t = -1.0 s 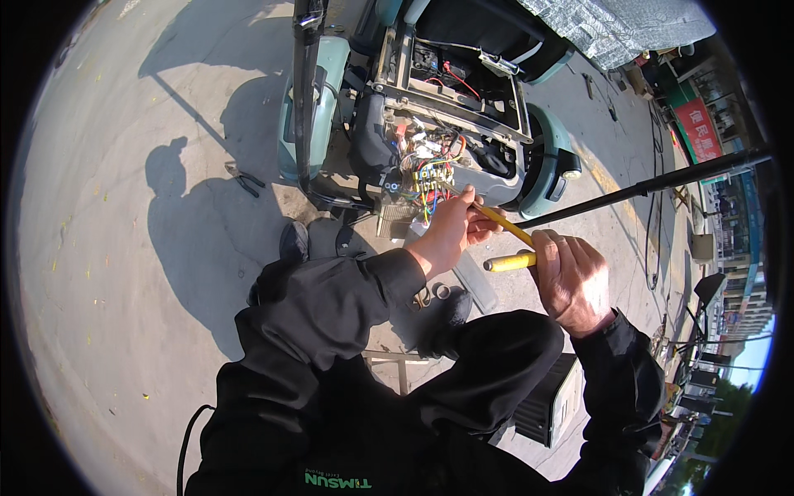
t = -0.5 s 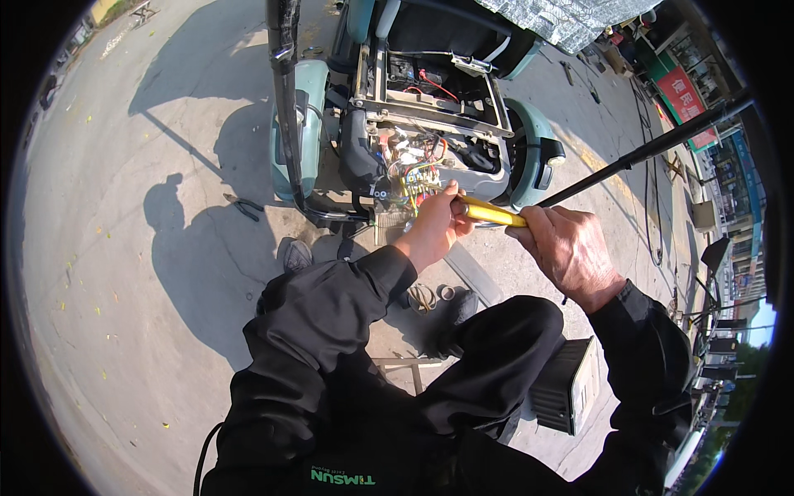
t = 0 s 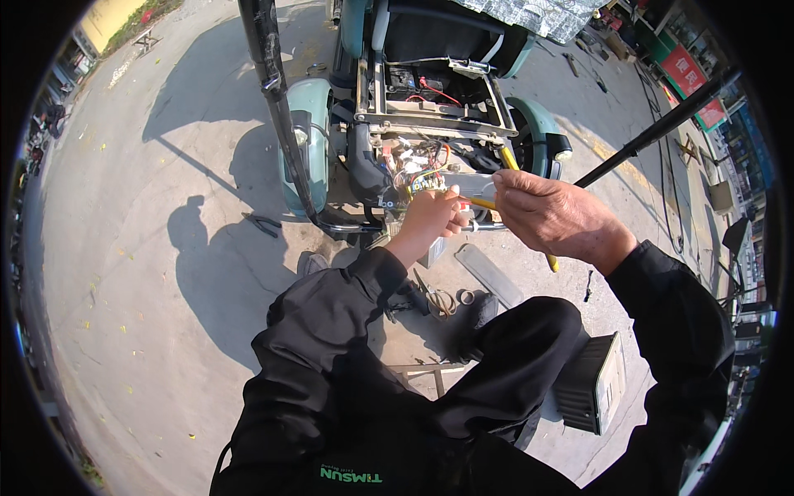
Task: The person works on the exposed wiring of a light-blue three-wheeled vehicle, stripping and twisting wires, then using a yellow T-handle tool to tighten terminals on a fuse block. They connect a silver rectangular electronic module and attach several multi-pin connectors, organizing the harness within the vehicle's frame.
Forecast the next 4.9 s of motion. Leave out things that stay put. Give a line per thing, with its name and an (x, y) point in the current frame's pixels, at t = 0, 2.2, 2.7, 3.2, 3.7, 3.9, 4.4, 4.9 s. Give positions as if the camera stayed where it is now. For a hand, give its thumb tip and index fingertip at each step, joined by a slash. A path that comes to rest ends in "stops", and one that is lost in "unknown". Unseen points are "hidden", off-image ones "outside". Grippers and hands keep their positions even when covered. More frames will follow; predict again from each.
yellow T-handle socket wrench: (486, 203) (489, 224) (483, 224) (489, 216) (501, 206) (501, 219) (503, 214) (481, 217)
left hand: (456, 193)/(448, 201) (432, 205)/(426, 179) (431, 203)/(424, 180) (455, 210)/(464, 198) (468, 212)/(473, 200) (476, 219)/(480, 207) (476, 217)/(479, 205) (457, 215)/(467, 199)
right hand: (526, 198)/(516, 189) (498, 239)/(499, 225) (503, 240)/(501, 234) (493, 196)/(499, 213) (545, 239)/(561, 226) (537, 235)/(517, 206) (512, 229)/(521, 201) (524, 232)/(503, 216)

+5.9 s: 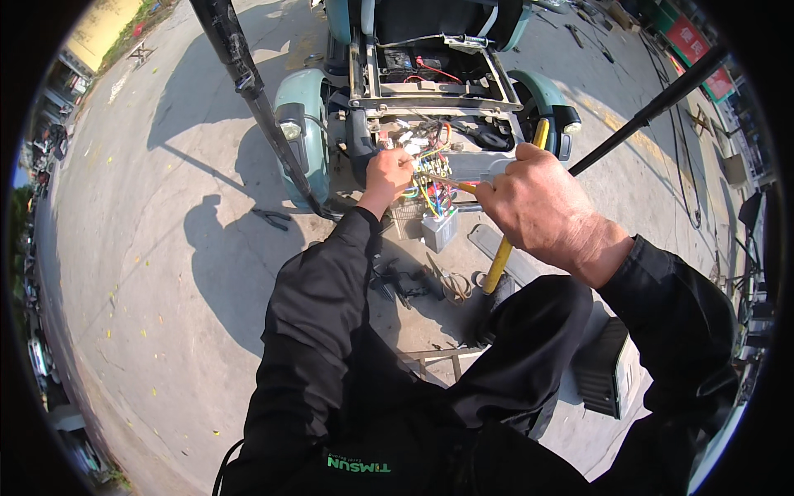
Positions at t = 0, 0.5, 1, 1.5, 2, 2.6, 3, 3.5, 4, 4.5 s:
yellow T-handle socket wrench: (470, 187) (481, 184) (500, 197) (486, 203) (485, 206) (486, 188) (512, 197) (498, 197) (501, 184) (499, 192)
left hand: (410, 164)/(408, 162) (409, 164)/(406, 164) (421, 178)/(417, 161) (430, 183)/(420, 164) (432, 180)/(420, 162) (435, 181)/(422, 162) (470, 196)/(476, 181) (479, 198)/(481, 184) (482, 202)/(480, 176) (476, 198)/(478, 184)
right hand: (496, 201)/(512, 201) (500, 199)/(507, 193) (526, 215)/(528, 210) (512, 221)/(508, 206) (513, 222)/(505, 207) (488, 167)/(493, 204) (560, 184)/(522, 138) (552, 221)/(474, 225) (540, 229)/(473, 225) (514, 233)/(542, 245)

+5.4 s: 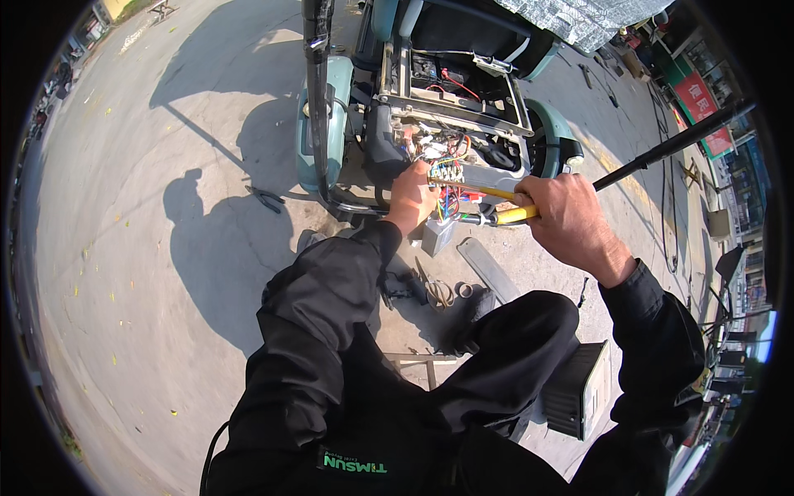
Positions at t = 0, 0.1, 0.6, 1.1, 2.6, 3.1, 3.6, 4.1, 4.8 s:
yellow T-handle socket wrench: (501, 193) (494, 188) (493, 200) (494, 200) (424, 321) (424, 329) stops
silver electronic controller module: (437, 236) (437, 236) (437, 236) (437, 236) (437, 236) (437, 232) (465, 243) (519, 213) (509, 224)
yellow terminal block with colored wires: (445, 174) (445, 172) (445, 174) (442, 177) (422, 172) (424, 178) (436, 174) (461, 166) (456, 184)
left hand: (437, 185)/(429, 167) (437, 182)/(427, 167) (436, 185)/(430, 169) (435, 191)/(426, 174) (394, 197)/(397, 193) (420, 202)/(423, 196) (429, 195)/(426, 188) (434, 185)/(419, 181) (424, 171)/(422, 162)
right hand: (525, 212)/(528, 196) (507, 200)/(507, 191) (502, 219)/(493, 200) (503, 214)/(497, 202) (417, 347)/(419, 342) (432, 231)/(437, 215) (468, 218)/(467, 215) (511, 167)/(510, 173) (505, 204)/(504, 205)

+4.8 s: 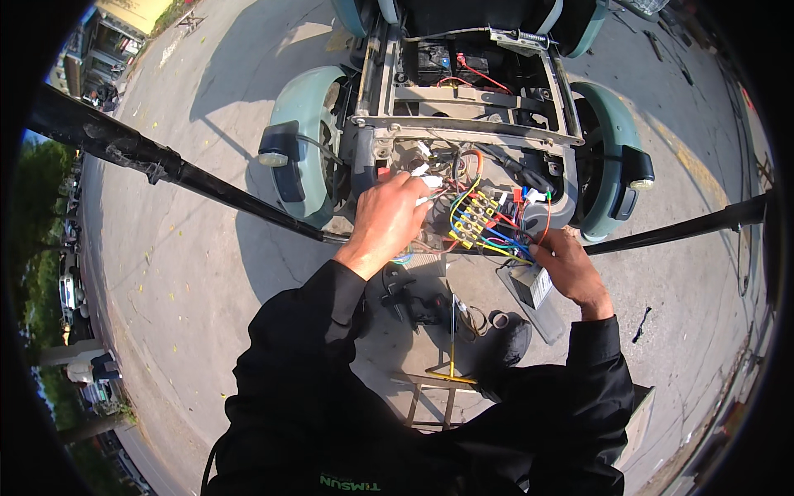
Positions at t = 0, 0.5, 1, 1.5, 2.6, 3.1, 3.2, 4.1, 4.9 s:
silver electronic controller module: (531, 283) (533, 271) (525, 270) (515, 271) (524, 272) (524, 273) (523, 271) (514, 267) (509, 266)
wire harness with white connectors: (428, 184) (431, 214) (422, 210) (427, 206) (435, 210) (440, 200) (442, 200) (437, 195) (435, 193)
left hand: (423, 207)/(421, 196) (429, 233)/(426, 211) (410, 223)/(417, 219) (416, 212)/(421, 202) (426, 223)/(425, 210) (428, 202)/(425, 194) (429, 197)/(424, 193) (431, 183)/(426, 182) (444, 215)/(454, 219)

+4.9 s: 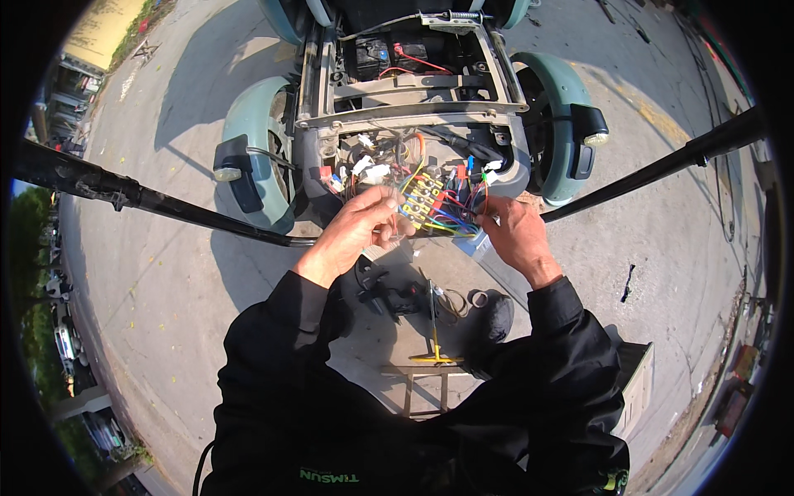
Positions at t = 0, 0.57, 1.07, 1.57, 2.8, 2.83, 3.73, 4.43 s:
wire harness with white connectors: (381, 181) (383, 191) (371, 198) (362, 198) (381, 183) (383, 183) (380, 189) (384, 190)
left hand: (394, 201)/(405, 204) (398, 224)/(404, 218) (359, 213)/(366, 217) (347, 200)/(356, 205) (385, 172)/(388, 181) (385, 172)/(387, 180) (381, 174)/(383, 186) (386, 186)/(380, 203)
right hand: (483, 218)/(483, 213) (466, 200)/(475, 177) (377, 229)/(368, 221) (360, 241)/(360, 213) (375, 192)/(366, 214) (374, 192)/(366, 212) (380, 226)/(375, 215) (366, 221)/(362, 201)

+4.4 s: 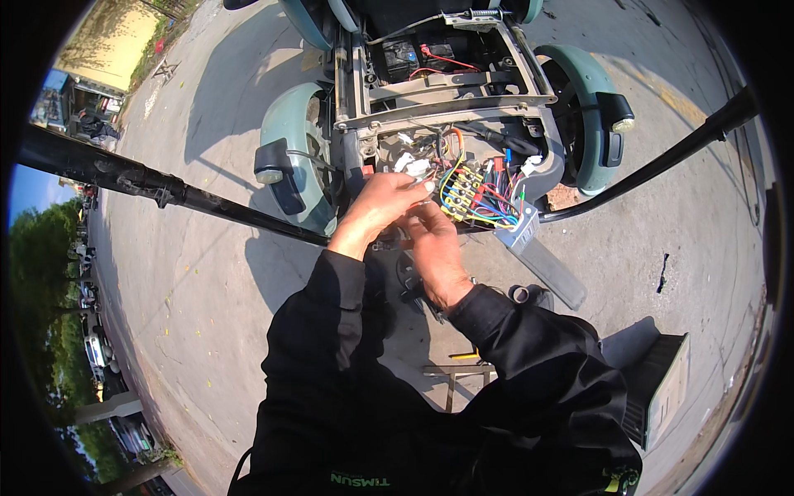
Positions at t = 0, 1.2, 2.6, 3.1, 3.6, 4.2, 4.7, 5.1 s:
silver electronic controller module: (519, 228) (519, 228) (528, 232) (572, 155) (565, 172) (566, 177) stops
yellow terminal block with colored wires: (460, 193) (460, 193) (458, 185) (465, 174) (457, 183) stops
wire harness with white connectors: (426, 186) (438, 168) (430, 173) (426, 169) (439, 164) (440, 169) (445, 167) (448, 165)
left hand: (427, 182)/(422, 200) (432, 173)/(436, 164) (434, 174)/(437, 172) (427, 166)/(433, 165) (432, 166)/(443, 156) (436, 170)/(444, 156) (439, 167)/(446, 157) (445, 163)/(449, 155)
right hand: (410, 218)/(404, 198) (470, 167)/(465, 150) (522, 139)/(517, 138) (497, 114)/(492, 113) (473, 156)/(472, 150) (474, 165)/(467, 156) (472, 163)/(471, 157) (471, 158)/(470, 155)

